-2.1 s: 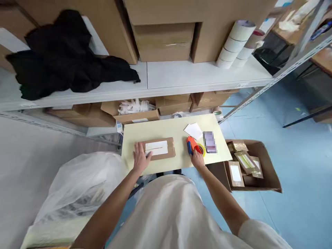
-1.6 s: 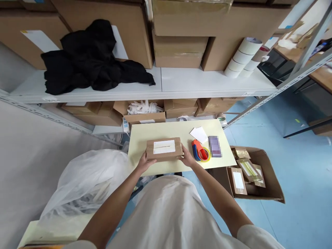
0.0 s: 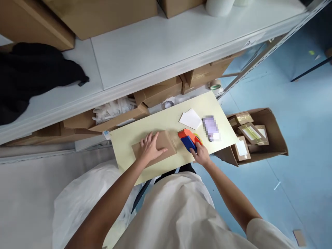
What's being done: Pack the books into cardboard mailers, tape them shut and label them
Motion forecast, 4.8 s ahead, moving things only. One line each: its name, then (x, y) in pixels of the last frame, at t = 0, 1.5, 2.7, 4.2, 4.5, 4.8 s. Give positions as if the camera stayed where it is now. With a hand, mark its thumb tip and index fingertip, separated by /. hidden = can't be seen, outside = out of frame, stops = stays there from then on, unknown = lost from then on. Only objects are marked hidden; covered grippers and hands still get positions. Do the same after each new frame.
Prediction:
orange and blue tape dispenser: (189, 140) (188, 160) (181, 152) (174, 135) (177, 139) (187, 168)
left hand: (166, 148)/(158, 132) (170, 136)/(169, 136) (160, 136)/(157, 134) (166, 138)/(161, 123) stops
right hand: (191, 149)/(192, 146) (192, 151)/(187, 155) (183, 144)/(180, 148) (178, 129)/(177, 128) (182, 144)/(179, 131) (192, 175)/(187, 157)

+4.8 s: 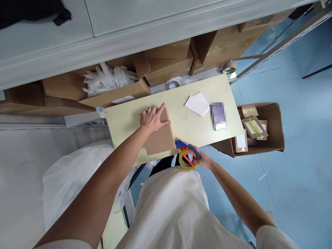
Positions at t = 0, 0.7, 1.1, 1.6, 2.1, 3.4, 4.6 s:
brown cardboard mailer: (157, 131) (152, 126) (154, 128) (150, 129) (152, 131) (154, 128) (148, 128)
orange and blue tape dispenser: (188, 154) (182, 121) (190, 135) (179, 131) (183, 124) (191, 141) (190, 122)
left hand: (168, 121)/(164, 104) (162, 127)/(155, 110) (163, 128)/(155, 110) (155, 124)/(139, 112) (160, 130)/(157, 114) (162, 120)/(153, 101) (169, 132)/(164, 116)
right hand: (193, 161)/(188, 144) (188, 127)/(184, 114) (195, 143)/(192, 130) (181, 140)/(184, 124) (188, 131)/(184, 118) (195, 146)/(190, 131) (193, 119)/(182, 118)

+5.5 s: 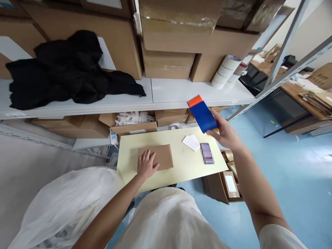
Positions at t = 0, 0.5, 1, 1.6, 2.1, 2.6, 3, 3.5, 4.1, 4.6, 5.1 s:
brown cardboard mailer: (156, 158) (155, 158) (155, 158) (156, 159) (165, 159) (162, 155) stops
orange and blue tape dispenser: (202, 114) (185, 86) stops
white adhesive label: (190, 142) (190, 142) (190, 142) (190, 142) (190, 142) (190, 142) (190, 142) (185, 147) (191, 138) (185, 135) (176, 134)
white label sheet: hidden hidden hidden hidden hidden hidden hidden (186, 147) (192, 142) stops
left hand: (157, 164)/(155, 153) (156, 164)/(154, 153) (145, 170)/(132, 157) (144, 171)/(141, 162) (150, 162)/(151, 161) (149, 158)/(144, 153) (159, 157)/(155, 149) (171, 156)/(168, 149) (189, 142)/(191, 137) (190, 135)/(188, 134) (189, 135)/(190, 139)
right hand: (206, 131)/(209, 110) (182, 95)/(180, 87) (181, 145)/(180, 137) (169, 167)/(168, 151) (179, 153)/(177, 154) (176, 155)/(175, 150) (187, 149)/(187, 144) (191, 153)/(189, 148) (195, 141)/(191, 140) (193, 137)/(191, 137) (192, 138)/(190, 139)

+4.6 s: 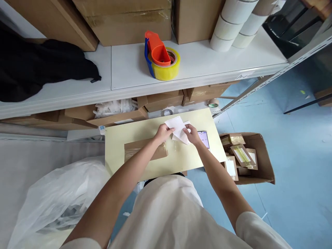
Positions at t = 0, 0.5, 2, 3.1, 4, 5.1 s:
white adhesive label: (175, 125) (162, 126) (149, 154) (106, 197) (127, 163) (136, 162)
left hand: (177, 129)/(176, 126) (177, 128)/(180, 131) (139, 164)/(140, 159) (115, 211)/(121, 206) (96, 150)/(95, 150) (134, 178)/(137, 177)
right hand: (184, 128)/(182, 127) (182, 129)/(181, 130) (150, 165)/(151, 153) (114, 218)/(113, 215) (140, 169)/(143, 170) (132, 186)/(135, 172)

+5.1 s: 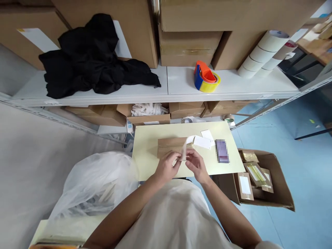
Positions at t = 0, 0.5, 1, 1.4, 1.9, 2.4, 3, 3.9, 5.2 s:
brown cardboard mailer: (174, 147) (174, 147) (174, 147) (174, 147) (174, 147) (174, 147) (175, 147) (185, 160) (233, 161)
white adhesive label: (186, 147) (183, 159) (180, 158) (176, 146) (175, 148) (177, 147) (175, 148) (194, 166) hidden
left hand: (182, 160)/(183, 160) (175, 162)/(173, 161) (171, 159)/(168, 158) (168, 148)/(163, 141) (168, 149)/(161, 138) (172, 150)/(173, 141) (168, 147)/(162, 138) (181, 157)/(177, 150) (222, 165)/(216, 161)
right hand: (187, 162)/(185, 155) (197, 154)/(197, 157) (191, 152)/(192, 154) (186, 143)/(186, 144) (186, 145)/(185, 143) (181, 148)/(181, 140) (184, 149)/(187, 140) (213, 175)/(213, 171) (248, 173)/(245, 166)

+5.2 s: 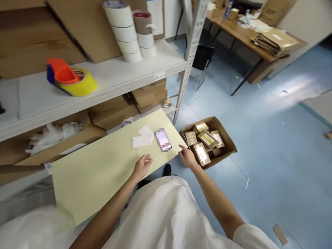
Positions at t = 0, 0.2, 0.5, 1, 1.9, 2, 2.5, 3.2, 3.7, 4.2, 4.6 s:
left hand: (152, 159)/(150, 156) (129, 185)/(128, 184) (123, 207)/(122, 207) (84, 232)/(85, 226) outside outside outside outside outside outside outside
right hand: (179, 152)/(178, 145) (165, 150)/(164, 143) (161, 149)/(160, 143) (119, 171)/(121, 162) outside outside outside outside outside outside outside/(33, 234)

